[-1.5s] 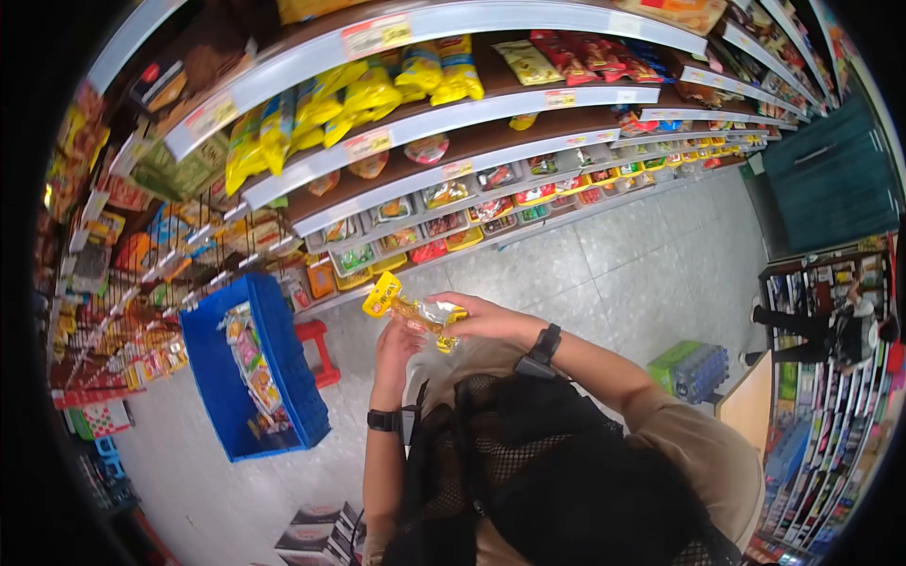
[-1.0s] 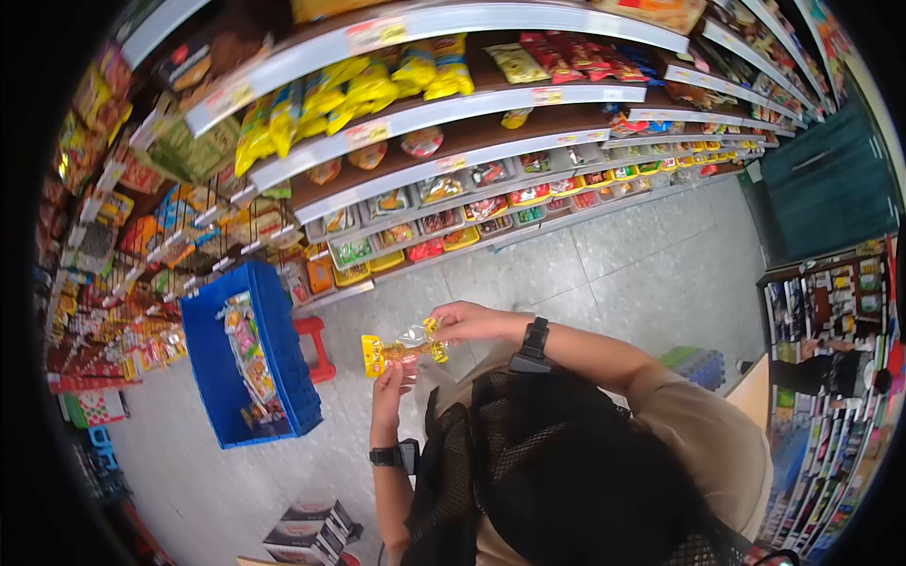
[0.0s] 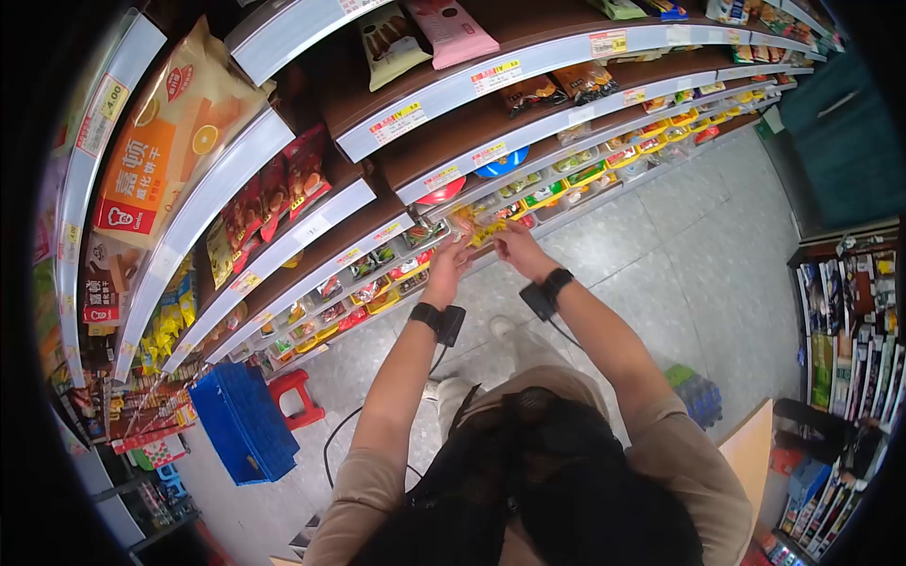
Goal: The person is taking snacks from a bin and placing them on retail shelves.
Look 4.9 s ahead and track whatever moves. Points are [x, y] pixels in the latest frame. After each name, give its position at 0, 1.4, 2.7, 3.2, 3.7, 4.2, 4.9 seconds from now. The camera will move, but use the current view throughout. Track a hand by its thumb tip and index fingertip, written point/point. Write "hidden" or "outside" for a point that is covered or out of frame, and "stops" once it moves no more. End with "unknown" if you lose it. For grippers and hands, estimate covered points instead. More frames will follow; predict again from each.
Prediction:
yellow and silver snack pouch: hidden hidden [250, 436] [215, 455] [218, 466] [221, 441] [261, 343]
left hand: [460, 243]/[461, 236] [365, 517]/[370, 511] [243, 456]/[246, 451] [220, 460]/[212, 457] [221, 471]/[221, 468] [223, 452]/[224, 443] [257, 361]/[258, 353]
right hand: [496, 236]/[495, 229] [422, 349]/[427, 343] [246, 429]/[248, 425] [214, 449]/[213, 449] [206, 458]/[209, 446] [230, 449]/[230, 442] [266, 354]/[278, 340]

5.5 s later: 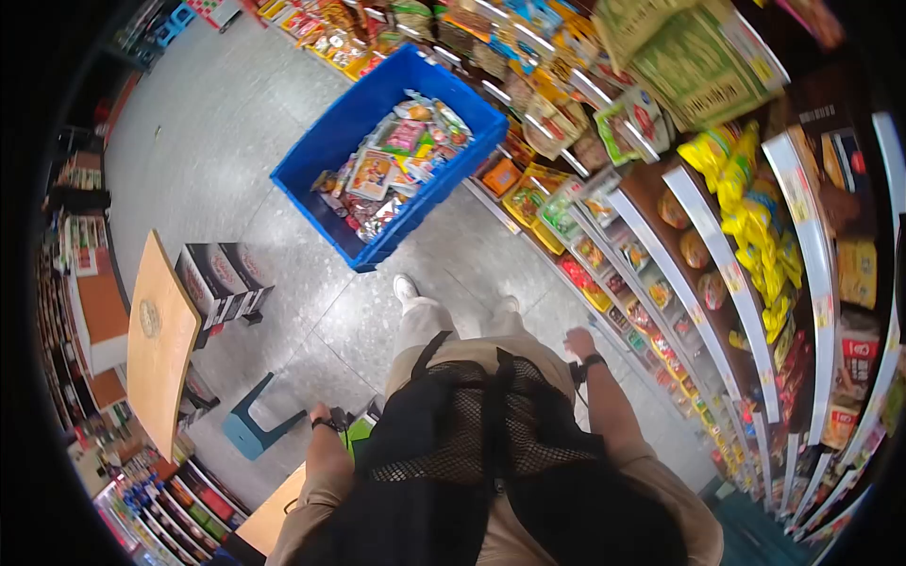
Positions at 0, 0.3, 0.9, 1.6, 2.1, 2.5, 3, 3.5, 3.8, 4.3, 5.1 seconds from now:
small blue cookie pack: hidden hidden [403, 150] [421, 161] [420, 171] [541, 328] [658, 392] [704, 444] [699, 461] [735, 462] hidden
left hand: [331, 407]/[327, 409] [330, 320]/[336, 324] [373, 168]/[382, 170] [406, 156]/[414, 167] [408, 196]/[396, 191] [531, 347]/[521, 302] [649, 390]/[639, 368] [693, 454]/[691, 445] [692, 469]/[689, 461] [722, 472]/[726, 460] [744, 453]/[749, 446]
right hand: [562, 339]/[562, 342] [468, 242]/[469, 244] [415, 140]/[416, 136] [419, 155]/[423, 155] [439, 177]/[446, 147] [558, 337]/[565, 286] [680, 421]/[691, 395] [718, 454]/[727, 437] [707, 468]/[713, 455] [736, 470]/[746, 459] [770, 447]/[777, 441]

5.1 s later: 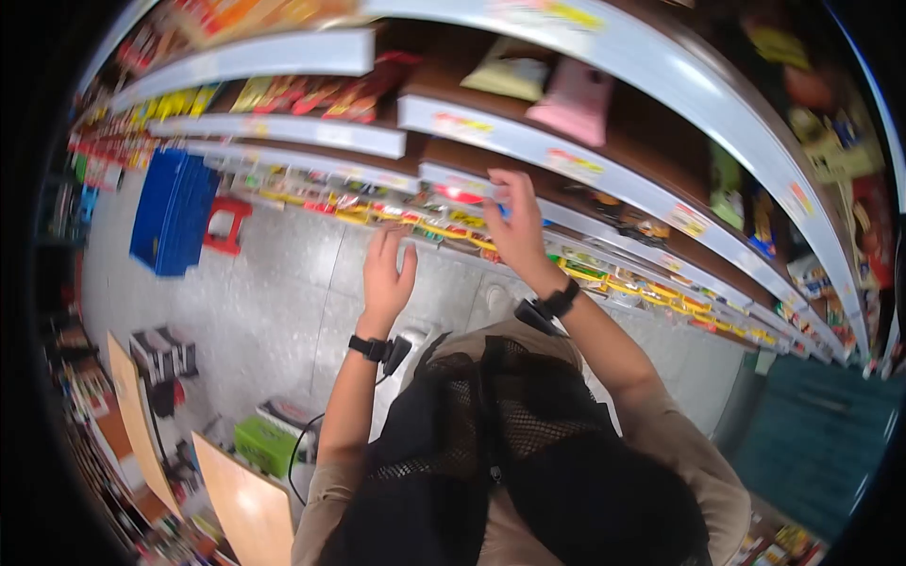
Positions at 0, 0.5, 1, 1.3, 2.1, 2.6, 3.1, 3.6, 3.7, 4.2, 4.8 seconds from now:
white and red illustrated snack pouch: [163, 198] [163, 198] [163, 198] [163, 198] [163, 198] [163, 198] [163, 198] [175, 197] [167, 195] [174, 196] [100, 259]
left hand: [411, 246]/[408, 227] [328, 459]/[334, 456] [254, 365]/[261, 364] [212, 353]/[219, 351] [191, 343]/[194, 341] [184, 320]/[188, 323] [146, 229]/[149, 233] [175, 196]/[181, 202] [169, 195]/[173, 198] [177, 200]/[180, 204] [105, 287]/[108, 282]
right hand: [490, 198]/[496, 174] [479, 306]/[484, 302] [399, 263]/[402, 271] [287, 233]/[292, 235] [221, 225]/[227, 225] [180, 195]/[185, 194] [169, 192]/[171, 188] [181, 195]/[189, 195] [176, 197]/[178, 200] [175, 191]/[180, 197] [102, 268]/[106, 261]

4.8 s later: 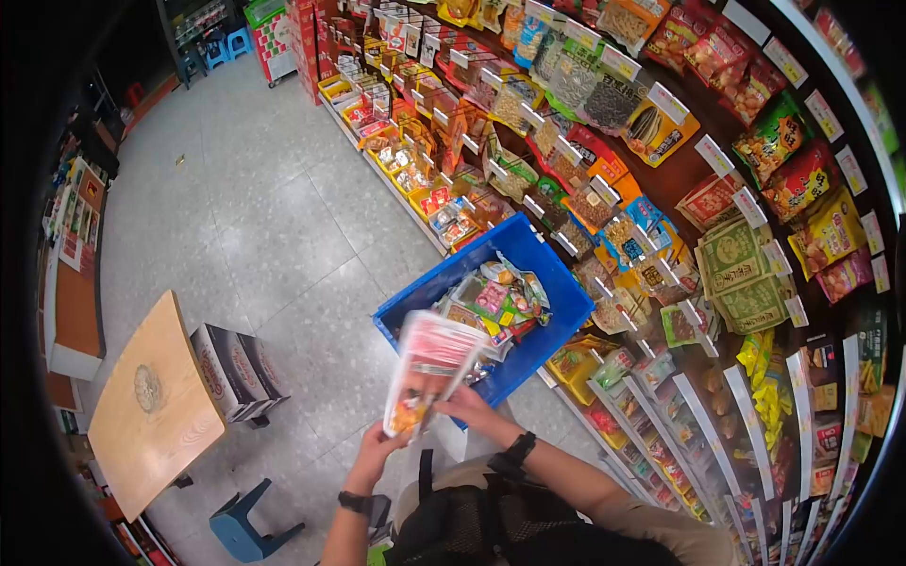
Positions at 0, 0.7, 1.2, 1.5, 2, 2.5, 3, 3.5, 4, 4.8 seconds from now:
white and red illustrated snack pouch: [429, 371] [298, 303] [296, 173] [274, 128] [212, 118] [199, 127] [301, 44] [343, 45] [382, 38] [389, 33]
left hand: [409, 434]/[408, 420] [307, 361]/[306, 341] [280, 217]/[281, 207] [248, 181]/[256, 174] [187, 139]/[200, 133] [206, 117]/[217, 99] [289, 45]/[295, 44] [340, 36]/[345, 40] [383, 29]/[387, 32] [390, 26]/[394, 31]
right hand: [439, 405]/[434, 379] [332, 337]/[331, 317] [303, 203]/[312, 190] [272, 164]/[278, 146] [214, 130]/[223, 122] [229, 103]/[228, 95] [312, 52]/[318, 46] [355, 39]/[356, 43] [396, 32]/[397, 35] [399, 28]/[401, 31]

